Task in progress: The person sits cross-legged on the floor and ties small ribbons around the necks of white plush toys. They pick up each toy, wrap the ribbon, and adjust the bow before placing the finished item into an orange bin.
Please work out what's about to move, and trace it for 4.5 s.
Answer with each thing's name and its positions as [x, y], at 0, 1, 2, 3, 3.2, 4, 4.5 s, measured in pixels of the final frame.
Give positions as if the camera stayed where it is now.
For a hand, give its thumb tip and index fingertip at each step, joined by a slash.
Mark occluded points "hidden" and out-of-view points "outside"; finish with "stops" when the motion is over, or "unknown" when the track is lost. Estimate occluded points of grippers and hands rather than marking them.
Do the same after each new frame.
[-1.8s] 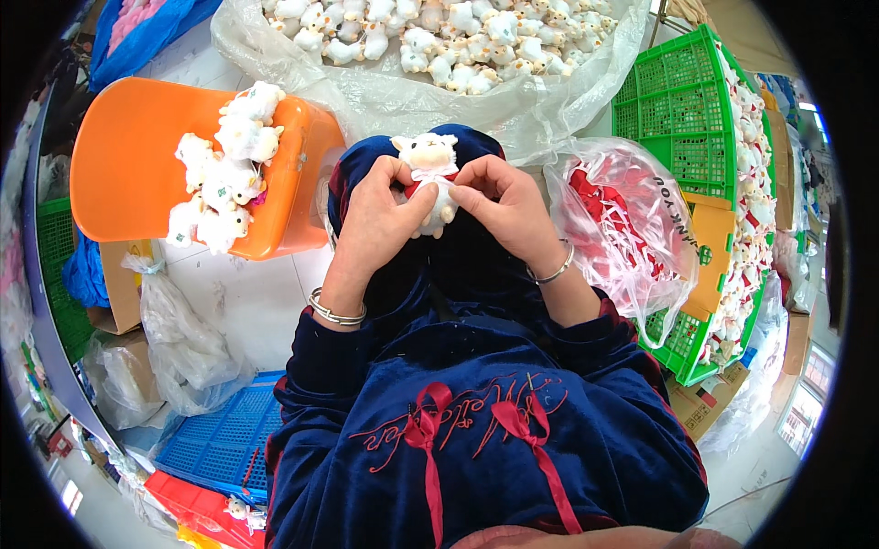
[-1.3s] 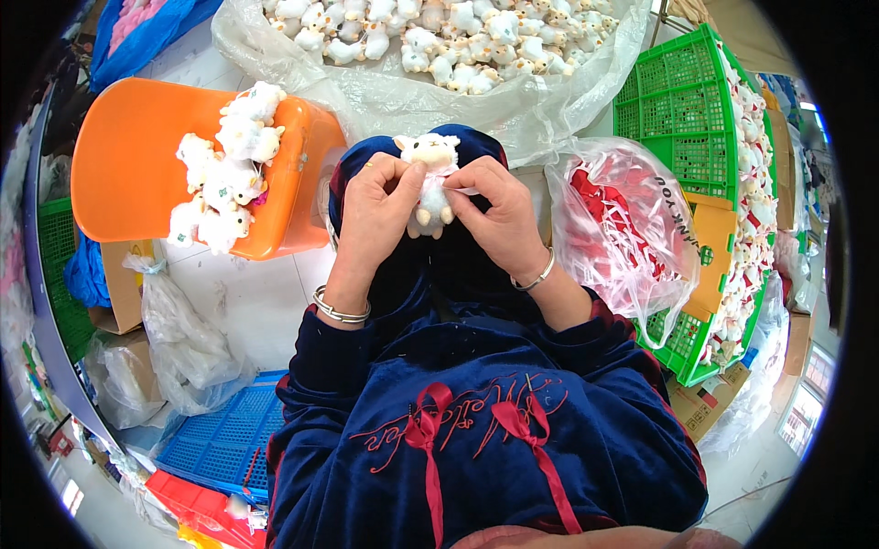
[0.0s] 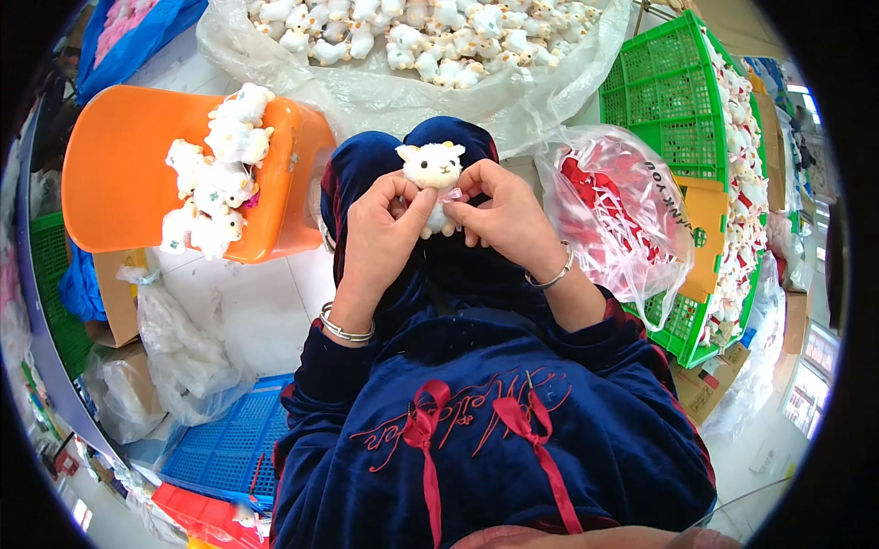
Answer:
white plush lamb with red cape and bow: [434, 185] [419, 185] [422, 182] [411, 182] [407, 182] [425, 182] [431, 180]
left hand: [426, 193]/[419, 204] [418, 201]/[419, 208] [412, 188]/[413, 193] [399, 194]/[397, 201] [391, 195]/[392, 196] [415, 184]/[418, 192] [424, 186]/[427, 195]
right hand: [447, 204]/[457, 195] [435, 196]/[437, 202] [432, 186]/[446, 188] [429, 187]/[436, 189] [426, 189]/[434, 186] [446, 184]/[449, 193] [452, 174]/[446, 188]

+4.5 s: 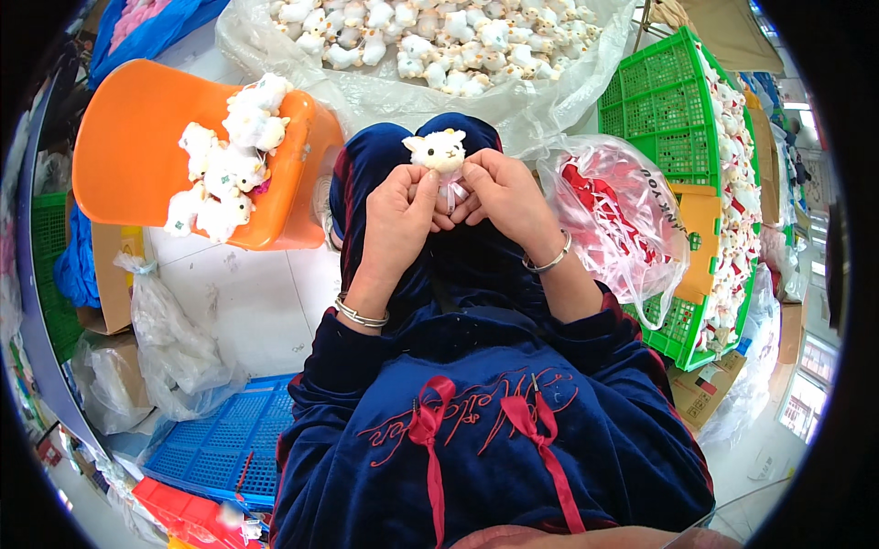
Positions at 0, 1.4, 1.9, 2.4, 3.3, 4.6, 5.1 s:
white plush lamb with red cape and bow: [442, 170] [432, 159] [597, 115] hidden hidden hidden hidden
white plush lamb with hanging loop: [183, 211] [183, 211] [183, 211] [183, 211] [191, 202] [440, 182] [460, 190]
red cape with pale ribbon ties: hidden hidden hidden [573, 185] [652, 203] hidden [508, 185]
red cape with pale ribbon ties: hidden hidden hidden [581, 186] [652, 204] hidden [517, 185]
left hand: [435, 175]/[437, 184] [449, 197]/[411, 176] [418, 184]/[407, 157] [297, 174]/[302, 168] [197, 205]/[180, 210] [415, 190]/[417, 157] [446, 220]/[438, 184]
right hand: [462, 164]/[456, 179] [461, 173]/[459, 171] [615, 131]/[591, 109] [580, 201]/[590, 196] [699, 175]/[684, 175] [453, 216]/[453, 156] [549, 98]/[509, 107]

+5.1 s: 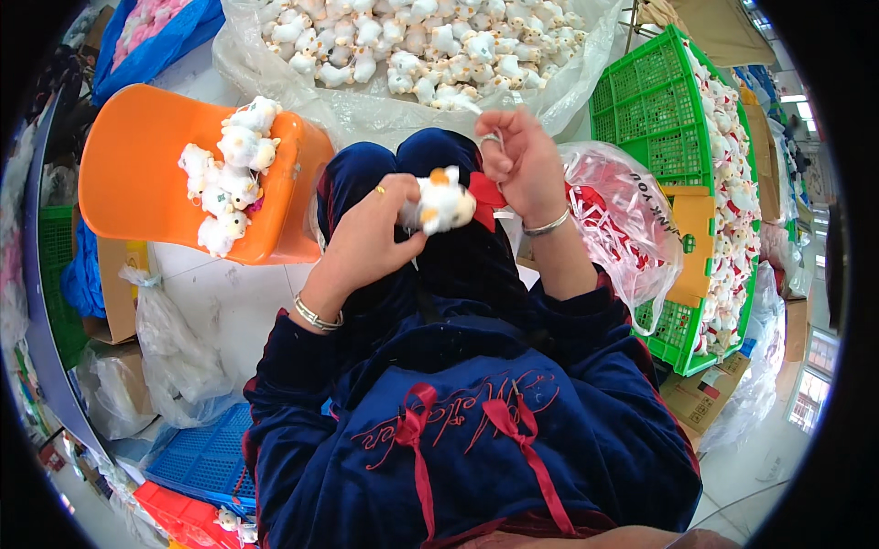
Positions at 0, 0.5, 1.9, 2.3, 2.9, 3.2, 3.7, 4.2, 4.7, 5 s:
white plush lamb with hanging loop: [435, 203] [423, 250] [423, 250] [413, 250] [430, 186] [423, 239] [422, 228] [418, 207] [386, 189] [389, 193]
red cape with pale ribbon ties: [485, 196] [450, 173] [427, 171] [339, 157] [414, 241] [427, 198] [410, 196] [413, 177] stops
red cape with pale ribbon ties: [485, 196] [446, 171] [191, 173] stops
left hand: [424, 232]/[415, 198] [450, 194]/[441, 148] [411, 178]/[419, 180] [327, 145]/[335, 138] [414, 222]/[426, 220] [419, 189]/[424, 184] [405, 205]/[406, 193] [399, 231]/[409, 188] [386, 204]/[385, 179] [396, 201]/[388, 180]
right hand: [521, 107]/[482, 119] [523, 70]/[466, 80] [465, 158]/[456, 165] [413, 275]/[424, 221] [438, 192]/[423, 153] [420, 201]/[398, 190] [425, 196]/[397, 185] [427, 185]/[404, 187] [432, 160]/[433, 135] [421, 177]/[423, 177]

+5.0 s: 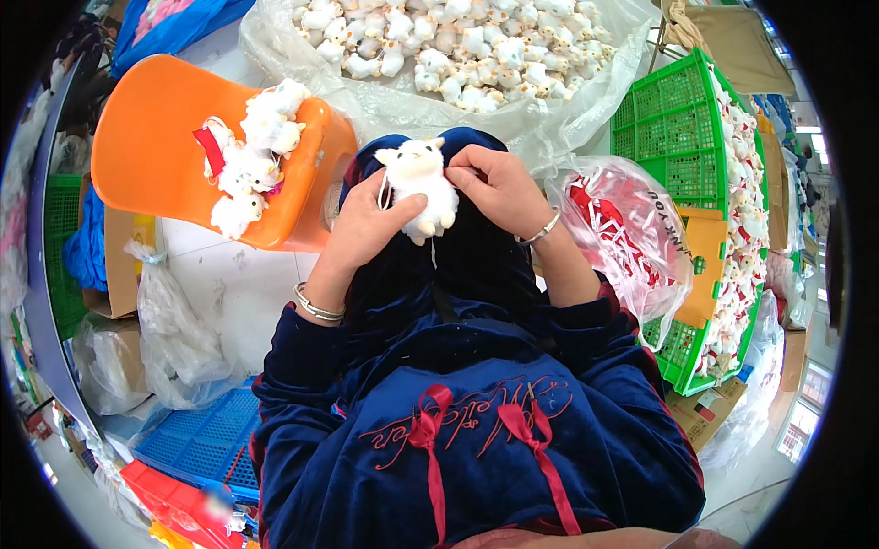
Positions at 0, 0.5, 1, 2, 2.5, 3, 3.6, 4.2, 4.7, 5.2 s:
white plush lamb with hanging loop: [419, 188] [411, 190] [413, 189] [413, 193] [423, 192] [434, 177] [436, 180] [441, 183] stops
red cape with pale ribbon ties: [442, 178] [443, 186] [442, 180] [441, 185] [402, 202] [417, 185] [425, 183] [434, 171] [442, 161] [440, 155]
left hand: [425, 197]/[417, 175] [401, 218]/[393, 203] [395, 217]/[396, 210] [394, 210]/[386, 214] [420, 209]/[401, 214] [432, 190]/[420, 188] [434, 186]/[417, 185] [435, 169]/[418, 174] [442, 158]/[443, 166] [444, 162]/[447, 164]
right hand: [452, 175]/[453, 176] [421, 201]/[436, 187] [423, 195]/[442, 185] [425, 209]/[440, 186] [443, 204]/[451, 192] [451, 174]/[454, 173] [450, 175]/[456, 177] [447, 177]/[449, 181] [445, 171]/[436, 167] [464, 131]/[455, 119]

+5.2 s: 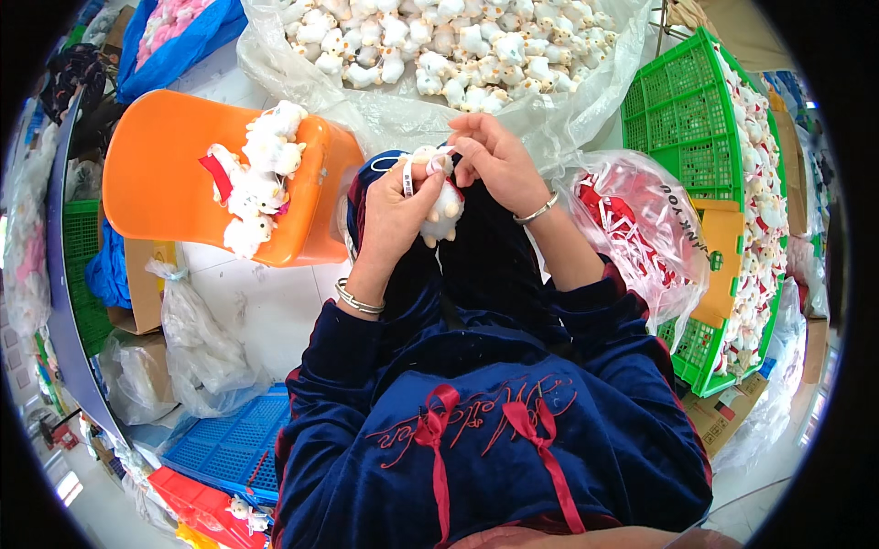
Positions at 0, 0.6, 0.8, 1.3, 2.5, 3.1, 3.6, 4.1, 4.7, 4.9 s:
left hand: [438, 176]/[443, 177] [427, 171]/[431, 173] [423, 171]/[426, 171] [424, 170]/[425, 175] [429, 167]/[428, 173] [422, 170]/[425, 168] [434, 185]/[433, 178] [431, 189]/[428, 183] [427, 182]/[427, 177] [426, 176]/[425, 171]
right hand: [456, 143]/[447, 129] [435, 153]/[433, 155] [445, 144]/[442, 149] [469, 125]/[455, 130] [453, 147]/[457, 142] [437, 181]/[445, 176] [437, 175]/[440, 169] [452, 177]/[457, 169] [448, 176]/[456, 169] [447, 172]/[453, 179]

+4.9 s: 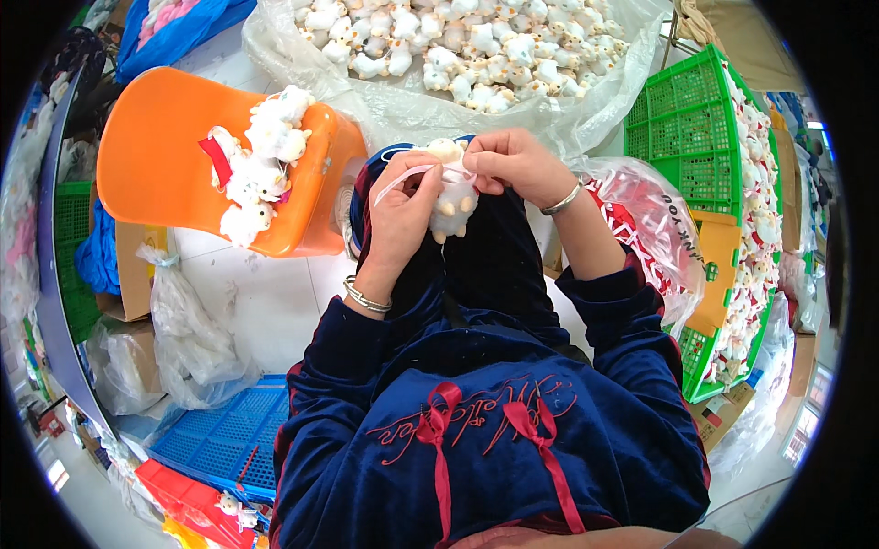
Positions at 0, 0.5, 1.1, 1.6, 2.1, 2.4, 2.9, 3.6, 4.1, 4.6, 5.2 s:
red cape with pale ribbon ties: [450, 167] [446, 168] [456, 176] [451, 181] [445, 188] [455, 183] [451, 180] [455, 181] [456, 176] [457, 176] [464, 181]
left hand: [438, 172]/[438, 167] [440, 169]/[441, 164] [446, 183]/[445, 175] [442, 198]/[439, 193] [442, 200]/[445, 188] [439, 204]/[451, 203] [442, 181]/[439, 183] [453, 184]/[451, 184] [456, 178]/[463, 176] [462, 178]/[467, 181] [451, 185]/[453, 180]
right hand: [462, 169]/[467, 176] [451, 172]/[455, 168] [465, 177]/[470, 177] [478, 131]/[480, 169] [441, 190]/[446, 171] [450, 185]/[456, 178] [459, 184]/[460, 182] [461, 174]/[463, 186] [460, 167]/[461, 177] [463, 168]/[462, 177] [475, 176]/[484, 183]

